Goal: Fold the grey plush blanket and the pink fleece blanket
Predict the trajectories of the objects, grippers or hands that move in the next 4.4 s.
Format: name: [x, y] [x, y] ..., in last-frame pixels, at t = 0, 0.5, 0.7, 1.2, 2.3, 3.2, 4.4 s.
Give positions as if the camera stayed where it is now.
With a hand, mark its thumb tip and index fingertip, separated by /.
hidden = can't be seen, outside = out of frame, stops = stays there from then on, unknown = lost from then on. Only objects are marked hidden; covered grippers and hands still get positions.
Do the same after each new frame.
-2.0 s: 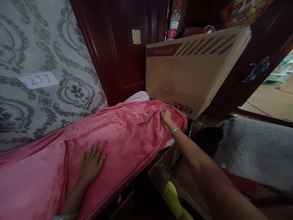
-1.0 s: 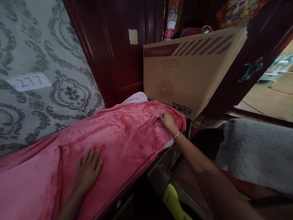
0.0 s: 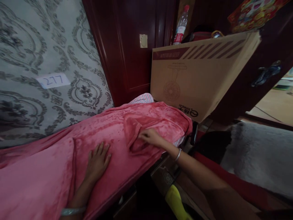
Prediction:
right hand: [141, 137]/[139, 140] [143, 130]/[140, 124] [144, 120]/[142, 120] [153, 110]/[152, 110] [160, 121]/[159, 119] [175, 123]/[175, 124] [174, 125]/[176, 126]

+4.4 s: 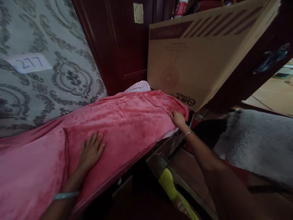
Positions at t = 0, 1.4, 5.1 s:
pink fleece blanket: [105, 138] [119, 128] [101, 137]
left hand: [101, 144]/[101, 135] [139, 92]/[139, 94] unknown
right hand: [170, 114]/[172, 115] [168, 114]/[170, 115] [145, 110]/[145, 105]

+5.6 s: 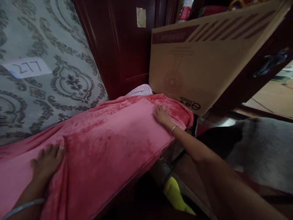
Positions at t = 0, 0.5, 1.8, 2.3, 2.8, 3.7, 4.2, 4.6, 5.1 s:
pink fleece blanket: [103, 148] [102, 150] [92, 165] [92, 175] [101, 172] [86, 177] [77, 181] [82, 179] [81, 180]
right hand: [151, 115]/[153, 109] [159, 126]/[159, 119] [150, 116]/[150, 114] [128, 170]/[121, 159] [131, 173]/[121, 165] [114, 194]/[96, 191] [106, 206]/[91, 205] [102, 192]/[92, 175] [105, 173]/[97, 165]

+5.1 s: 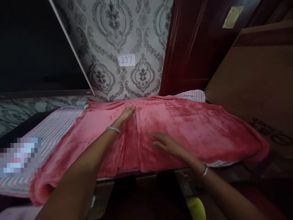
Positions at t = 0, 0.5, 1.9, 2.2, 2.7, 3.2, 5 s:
left hand: [139, 110]/[138, 110] [138, 123]/[139, 121] [138, 124]/[141, 118] [137, 125]/[139, 119] [145, 132]/[144, 120] [142, 132]/[141, 127] unknown
right hand: [152, 143]/[147, 135] [148, 122]/[147, 115] [140, 108]/[140, 110] [137, 110]/[136, 110] [159, 121]/[159, 114] [164, 120]/[164, 114] [161, 111]/[162, 108]

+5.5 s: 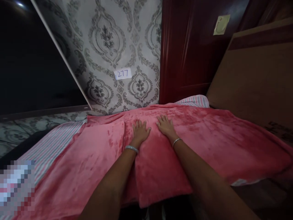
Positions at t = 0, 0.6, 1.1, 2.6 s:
left hand: [151, 127]/[146, 121] [150, 129]/[143, 123] [164, 139]/[160, 130] [168, 179]/[159, 157]
right hand: [158, 121]/[158, 116] [158, 123]/[159, 119] [166, 135]/[163, 129] [170, 152]/[167, 144]

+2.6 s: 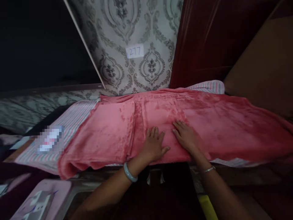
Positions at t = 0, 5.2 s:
pink fleece blanket: [138, 131] [154, 127]
right hand: [173, 130]/[172, 123] [189, 129]/[186, 125]

